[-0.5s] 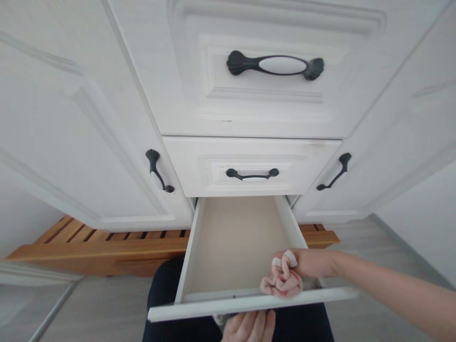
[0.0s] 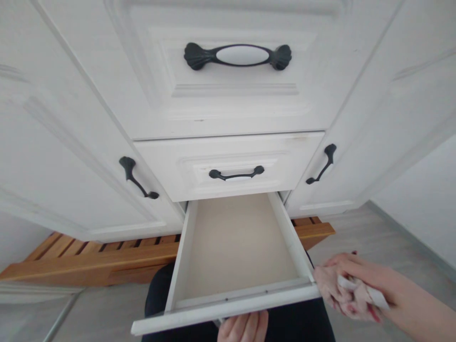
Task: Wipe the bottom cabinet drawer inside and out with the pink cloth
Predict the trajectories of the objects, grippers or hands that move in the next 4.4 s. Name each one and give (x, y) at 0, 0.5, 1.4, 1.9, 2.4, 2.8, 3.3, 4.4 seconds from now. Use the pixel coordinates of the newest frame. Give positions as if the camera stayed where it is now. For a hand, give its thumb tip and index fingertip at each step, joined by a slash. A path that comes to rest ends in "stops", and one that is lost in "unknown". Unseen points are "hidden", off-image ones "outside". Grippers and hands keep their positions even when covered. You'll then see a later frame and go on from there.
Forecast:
pink cloth: hidden hidden (311, 261) (258, 241) (216, 225) (189, 215) (248, 211) (196, 226)
white drawer with black handle: (235, 261) (239, 244) (235, 210) (229, 215) stops
left hand: (261, 311)/(265, 313) (256, 297)/(261, 291) (243, 228)/(248, 214) (244, 229)/(248, 213) (243, 223)/(245, 211) (236, 301)/(238, 283) (229, 306)/(233, 298) (227, 299)/(232, 294)

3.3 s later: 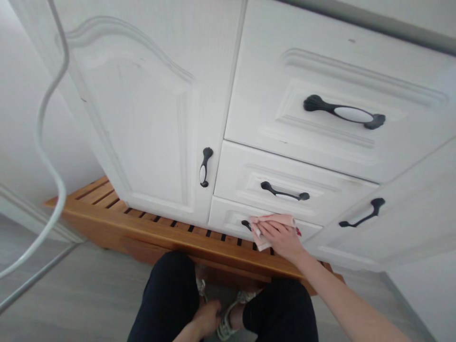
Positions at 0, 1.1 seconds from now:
pink cloth: (272, 229) (218, 225)
left hand: (216, 321)/(221, 314) (215, 311)/(221, 309)
right hand: (269, 234)/(259, 227) (219, 232)/(204, 223)

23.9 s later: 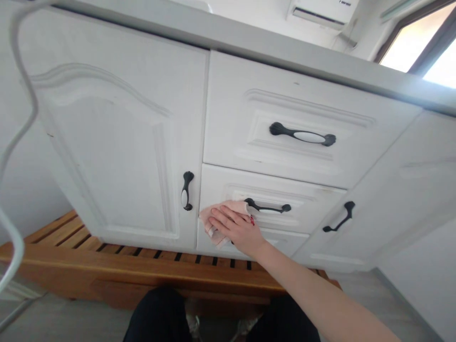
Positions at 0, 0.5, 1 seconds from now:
pink cloth: (224, 219) (290, 229) (306, 243)
right hand: (227, 228)/(211, 219) (297, 234)/(275, 229) (303, 246)/(298, 234)

